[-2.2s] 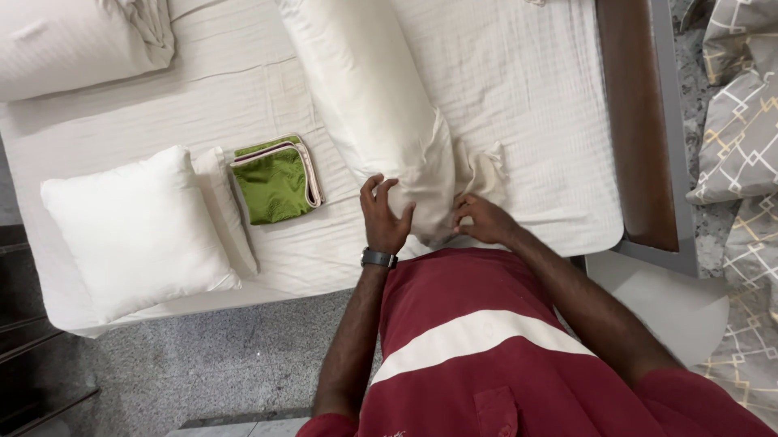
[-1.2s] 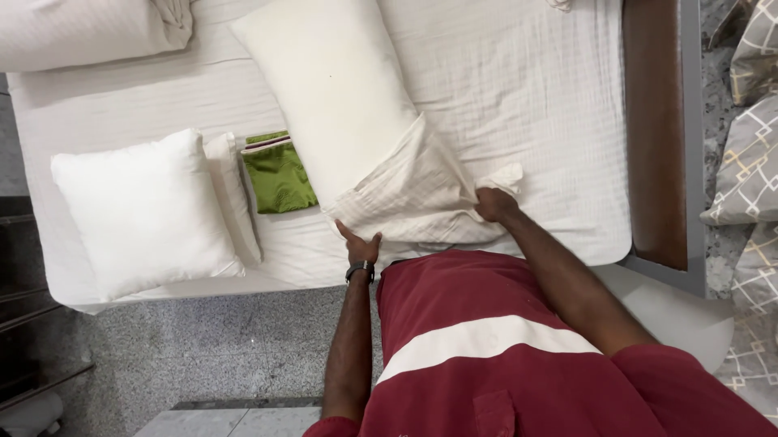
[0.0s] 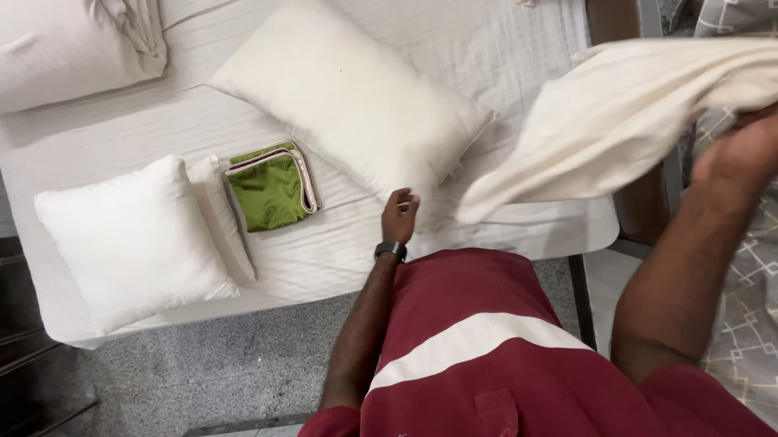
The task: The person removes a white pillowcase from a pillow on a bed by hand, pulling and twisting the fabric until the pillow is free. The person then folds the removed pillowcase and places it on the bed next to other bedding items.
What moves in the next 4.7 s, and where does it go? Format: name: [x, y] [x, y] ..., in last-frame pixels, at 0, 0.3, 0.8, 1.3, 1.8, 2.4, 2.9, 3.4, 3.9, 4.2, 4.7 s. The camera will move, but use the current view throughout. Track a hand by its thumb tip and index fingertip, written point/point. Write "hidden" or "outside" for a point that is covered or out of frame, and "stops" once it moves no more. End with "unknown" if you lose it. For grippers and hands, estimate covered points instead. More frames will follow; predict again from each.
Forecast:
rectangular white pillow: [350, 100] [349, 110] [349, 105] [341, 125] [361, 119] [378, 86] [349, 47] outside stops
off-white pillowcase: [614, 121] [653, 91] [569, 99] [569, 99] [569, 99] [569, 99] [569, 99] [569, 99] [569, 99] [569, 99] [549, 77]
left hand: [418, 198]/[415, 190] [412, 214]/[366, 208] [409, 215]/[400, 219] [430, 239]/[419, 247] [413, 222]/[414, 228] [316, 100]/[316, 114] [271, 49]/[276, 57] [312, 93]/[306, 87] [412, 213]/[410, 205] [423, 185]/[416, 180] [470, 173]/[440, 141]
right hand: outside/[762, 53] [587, 135]/[602, 98] [478, 138]/[492, 126] [441, 161]/[452, 169] [440, 172]/[443, 171] [442, 146]/[467, 159] [436, 109]/[444, 83] [398, 75]/[413, 58] [542, 159]/[556, 139] [565, 163]/[574, 134] [591, 61]/[588, 35]

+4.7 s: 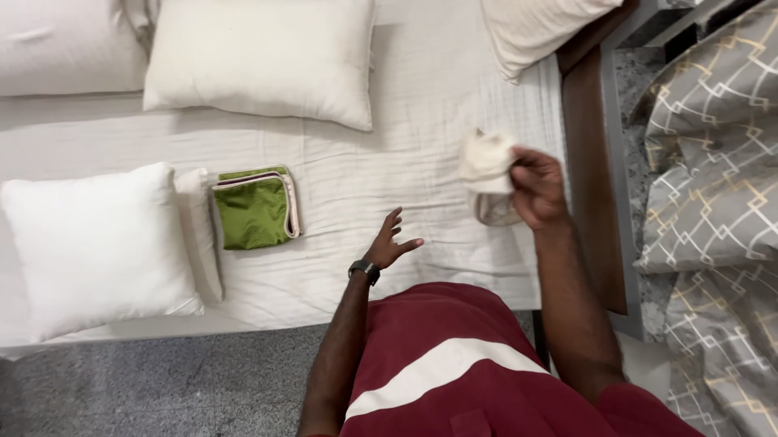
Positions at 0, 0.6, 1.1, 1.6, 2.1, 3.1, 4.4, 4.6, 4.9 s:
off-white pillowcase: [490, 172] [394, 199] [389, 202] [397, 203] [383, 209] [384, 194] [419, 170] [421, 174] [415, 176]
left hand: [421, 242]/[399, 209] [415, 212]/[374, 157] [372, 190]/[349, 160] [390, 222]/[345, 188] [343, 186]/[339, 183] [285, 170]/[279, 164] [397, 211]/[396, 205] [388, 208]/[388, 206] [361, 207]/[363, 204]
right hand: [518, 171]/[516, 150] [434, 203]/[430, 185] [414, 222]/[410, 217] [423, 191]/[421, 203] [427, 206]/[439, 184] [505, 149]/[500, 141] [396, 212]/[395, 190] [393, 218]/[392, 199] [397, 236]/[400, 227]

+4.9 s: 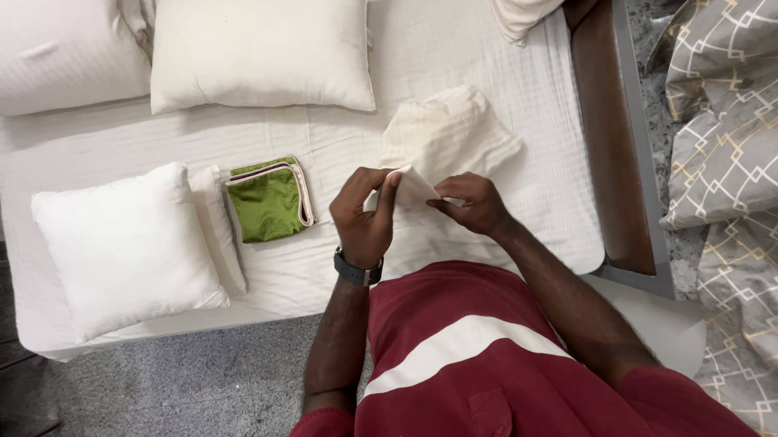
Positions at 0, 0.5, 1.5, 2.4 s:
off-white pillowcase: [444, 143] [421, 148] [335, 192] [445, 122]
left hand: [397, 175]/[398, 173] [370, 181]/[370, 176] [121, 206]/[138, 207] [283, 216]/[289, 214]
right hand: [430, 207]/[433, 198] [440, 191]/[437, 170] [519, 158]/[526, 143] [634, 125]/[636, 119]

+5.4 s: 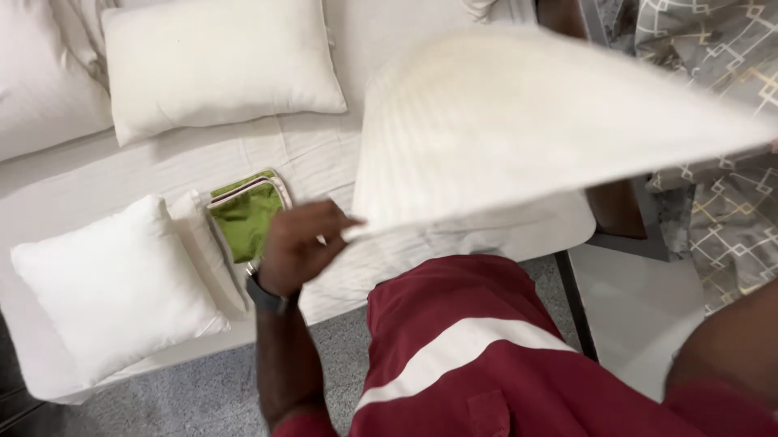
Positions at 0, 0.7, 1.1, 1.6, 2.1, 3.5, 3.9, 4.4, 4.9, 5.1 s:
off-white pillowcase: [511, 127] [452, 194] [447, 176] [439, 155] [439, 153] [441, 150] [467, 161] [463, 174] [485, 219] [448, 191]
left hand: [353, 232]/[359, 225] [379, 284]/[369, 278] [372, 188]/[369, 190] [382, 222]/[362, 214] [386, 227]/[368, 218] [369, 218]/[366, 223] [333, 179]/[328, 183] [328, 195]/[320, 201] [334, 229]/[329, 223] [323, 133]/[315, 150]
right hand: [737, 172]/[733, 170] [620, 243]/[624, 240] [558, 142]/[556, 146] [507, 206]/[524, 190] [506, 199]/[526, 181] [545, 177]/[546, 180] [608, 142]/[607, 141] [616, 138]/[625, 128] [662, 154]/[660, 157] [585, 93]/[581, 98]

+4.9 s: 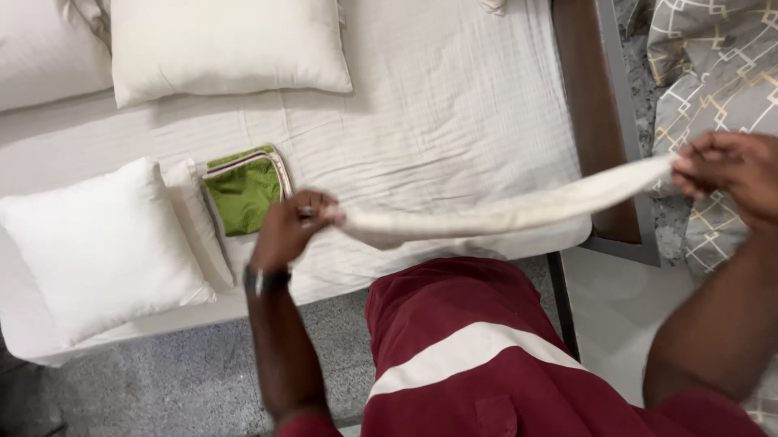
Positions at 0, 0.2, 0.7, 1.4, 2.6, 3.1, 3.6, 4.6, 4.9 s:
off-white pillowcase: [498, 216] [459, 185] [421, 156] [417, 157] [424, 160] [420, 163] [430, 157] [459, 162] [457, 197]
left hand: [342, 216]/[337, 210] [333, 116]/[323, 134] [367, 222]/[348, 218] [365, 211]/[352, 223] [353, 222]/[351, 229] [352, 225]/[350, 237] [397, 196]/[386, 194] [404, 204]/[403, 194] [416, 220]/[421, 218]
right hand: [684, 160]/[680, 163] [609, 92]/[603, 97] [505, 202]/[520, 192] [497, 214]/[506, 209] [504, 207]/[510, 214] [501, 219]/[506, 216] [428, 214]/[431, 188] [428, 220]/[423, 212] [504, 177]/[503, 165]

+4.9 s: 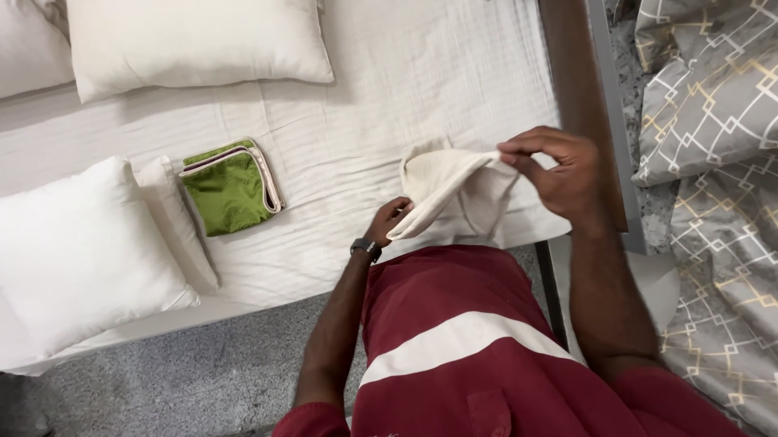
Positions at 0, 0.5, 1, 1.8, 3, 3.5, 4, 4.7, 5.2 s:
off-white pillowcase: [452, 185] [468, 173] [439, 62] [427, 190] [421, 148] [422, 149] [425, 192] [432, 178] [422, 161]
left hand: [409, 208]/[415, 207] [407, 194]/[409, 191] [317, 19]/[323, 13] [381, 265]/[375, 260] [377, 190]/[362, 184] [375, 194]/[364, 197] [374, 236]/[366, 238] [407, 195]/[399, 182] [390, 170]/[388, 162]
right hand: [502, 162]/[501, 150] [533, 138]/[536, 125] [562, 19]/[565, 16] [496, 251]/[499, 251] [470, 179]/[484, 170] [468, 176]/[485, 171] [478, 217]/[483, 223] [423, 184]/[399, 157] [451, 155]/[453, 152]

